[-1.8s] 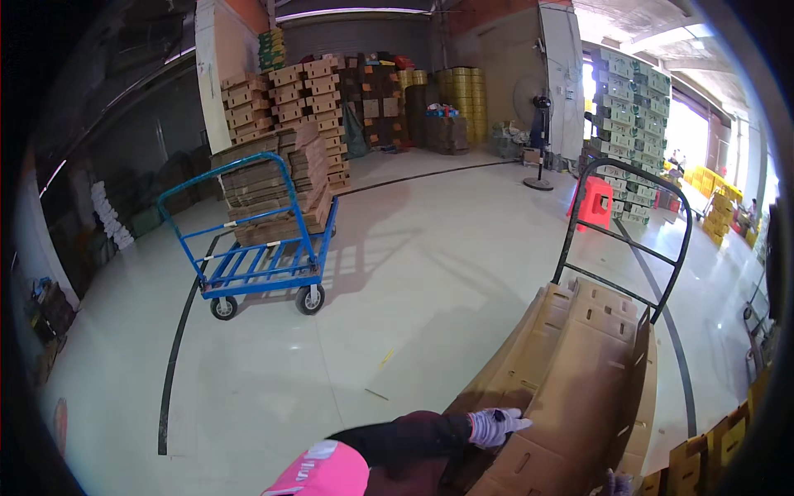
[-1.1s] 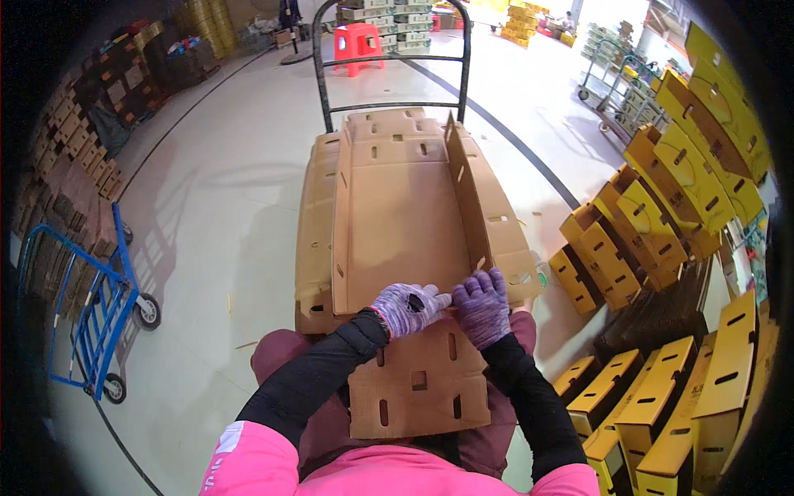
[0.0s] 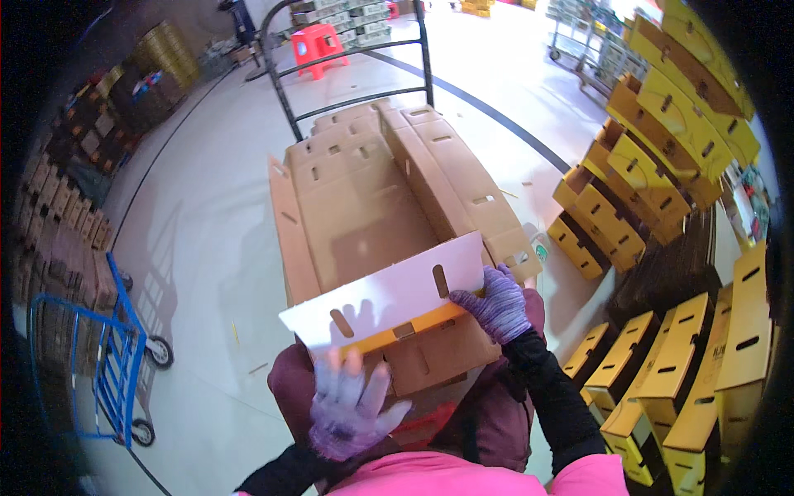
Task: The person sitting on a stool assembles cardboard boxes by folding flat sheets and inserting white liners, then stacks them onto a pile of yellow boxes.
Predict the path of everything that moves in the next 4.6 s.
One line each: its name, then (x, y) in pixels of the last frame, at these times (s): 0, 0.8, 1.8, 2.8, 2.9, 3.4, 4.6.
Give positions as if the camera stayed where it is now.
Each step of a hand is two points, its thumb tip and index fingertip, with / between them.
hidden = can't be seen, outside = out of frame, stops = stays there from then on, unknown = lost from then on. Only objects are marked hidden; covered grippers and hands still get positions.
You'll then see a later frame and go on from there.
yellow and brown folding cardboard box: (366, 236) (377, 202) (393, 268) (391, 241) (389, 237) (373, 268) (386, 250)
left hand: (384, 387)/(361, 332) (370, 371)/(375, 344) (329, 344)/(336, 335) (436, 300)/(440, 289) (434, 300)/(439, 288) (376, 344)/(390, 342) (364, 384)/(365, 363)
right hand: (452, 298)/(466, 280) (449, 368)/(422, 342) (555, 280)/(557, 254) (490, 366)/(513, 334) (491, 386)/(518, 353) (453, 314)/(463, 294) (431, 371)/(430, 363)

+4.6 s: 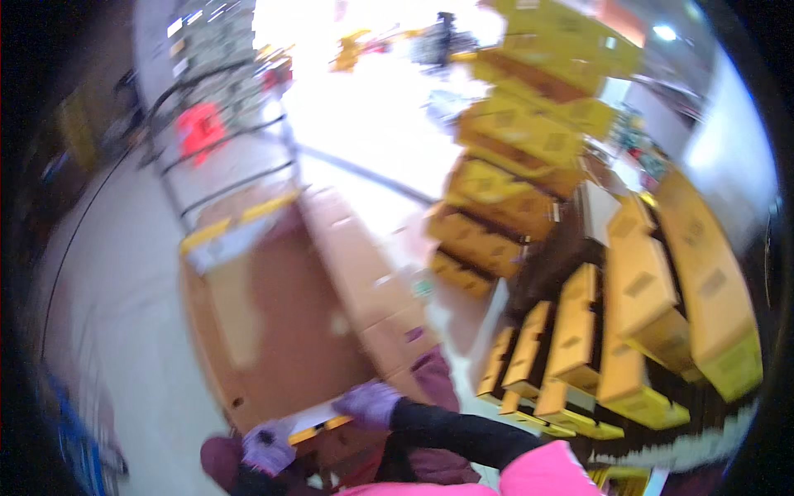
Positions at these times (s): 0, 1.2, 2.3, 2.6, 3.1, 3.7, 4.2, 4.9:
yellow and brown folding cardboard box: (279, 322) (750, 242) (761, 256) (753, 233) (753, 233) hidden hidden hidden
yellow and brown folding cardboard box: (354, 273) (354, 273) (354, 273) (354, 273) (296, 299) (277, 304) (278, 311) (289, 330)
left hand: (297, 445)/(292, 426) (301, 393)/(305, 380) (273, 410)/(273, 399) (245, 389)/(239, 375) (239, 395)/(214, 388) (252, 399)/(218, 384) (236, 396)/(214, 394) (243, 418)/(248, 403)
right hand: (348, 417)/(346, 411) (707, 136)/(707, 131) (701, 126)/(699, 119) (470, 401)/(459, 385) (407, 296)/(422, 289) (397, 311)/(404, 280) (407, 320)/(409, 293) (390, 343)/(375, 332)

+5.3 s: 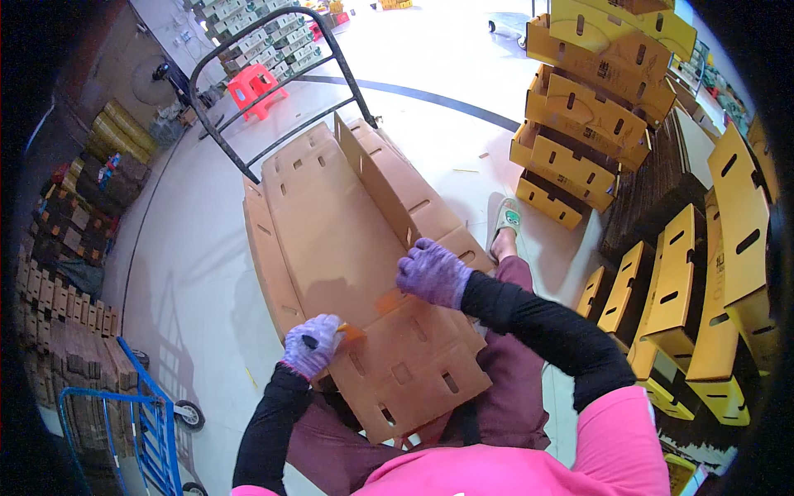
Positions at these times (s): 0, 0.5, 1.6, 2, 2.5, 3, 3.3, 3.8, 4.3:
yellow and brown folding cardboard box: (347, 254) (342, 261) (308, 270) (310, 239) (316, 250) (314, 220) (322, 254) (336, 272) (330, 292)
left hand: (342, 336)/(332, 325) (371, 300)/(371, 292) (287, 377)/(283, 363) (314, 331)/(285, 324) (365, 350)/(359, 317) (390, 382)/(381, 346) (402, 278)/(379, 261) (326, 329)/(326, 331) (352, 396)/(349, 391)
right hand: (408, 287)/(412, 284) (441, 307)/(435, 279) (422, 306)/(431, 251) (428, 284)/(429, 247) (417, 337)/(385, 304) (447, 342)/(413, 328) (430, 314)/(425, 282) (505, 300)/(502, 285) (469, 281)/(461, 277)

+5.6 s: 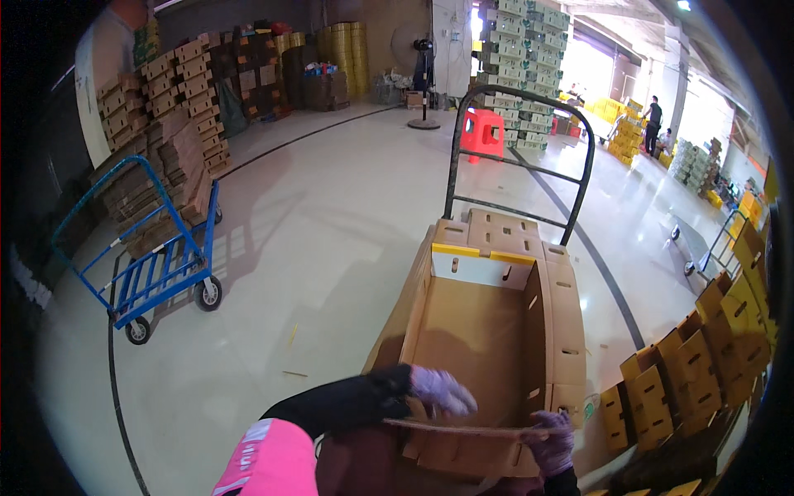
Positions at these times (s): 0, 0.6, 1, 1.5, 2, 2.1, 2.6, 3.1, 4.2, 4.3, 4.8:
yellow and brown folding cardboard box: (471, 347) (491, 317) (516, 361) (529, 343) (517, 361) (514, 361) (523, 373) (655, 293) hidden hidden hidden
left hand: (463, 407)/(471, 400) (435, 397)/(459, 357) (457, 413)/(462, 404) (437, 449)/(459, 437) (448, 383)/(440, 347) (444, 382)/(437, 348) (441, 370)/(446, 350) (500, 335)/(508, 295) (525, 435)/(550, 417) (527, 436)/(551, 419) (419, 355)/(415, 333)
right hand: (519, 441)/(533, 421) (536, 406)/(545, 392) (569, 463)/(588, 455) (490, 480)/(488, 448) (573, 420)/(569, 408) (572, 415)/(568, 403) (478, 456)/(485, 440) outside unknown

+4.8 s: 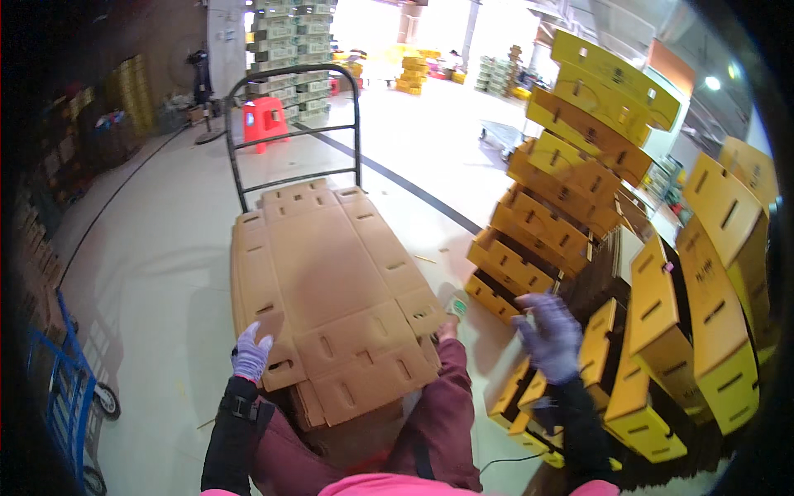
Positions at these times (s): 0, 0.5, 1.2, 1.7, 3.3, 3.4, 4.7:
yellow and brown folding cardboard box: (333, 291) (316, 279) (317, 295) (326, 291) (328, 291) (328, 292) (282, 296)
left hand: (271, 338)/(257, 323) (261, 353)/(239, 346) (276, 366)/(278, 355) (363, 349)/(357, 332) (317, 385)/(321, 358) (317, 386)/(323, 360) (355, 309)/(346, 297)
right hand: (529, 325)/(534, 307) (420, 303)/(431, 305) (402, 319)/(397, 313) (371, 337)/(372, 330) (429, 319)/(443, 302) (442, 313)/(456, 296) (364, 415)/(357, 397)

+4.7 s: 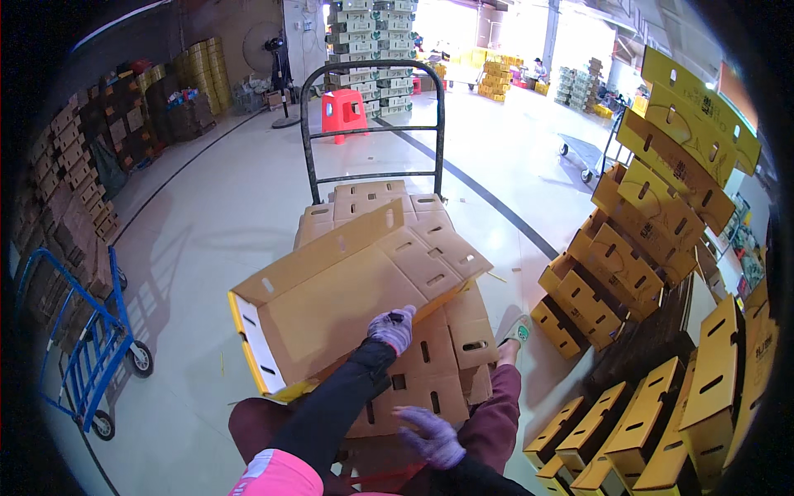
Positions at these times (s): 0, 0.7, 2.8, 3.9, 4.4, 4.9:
yellow and brown folding cardboard box: (341, 298) (378, 339) (379, 327) (379, 319) (412, 371) (400, 279)
left hand: (415, 325)/(408, 310) (309, 434)/(319, 416) (264, 343)/(259, 329) (367, 431)/(364, 388) (367, 473)/(371, 461) (336, 403)/(348, 388)
right hand: (400, 437)/(398, 418) (470, 362)/(449, 354) (438, 384)/(440, 369) (413, 388)/(422, 378) (413, 489)/(418, 466) (412, 424)/(399, 397)

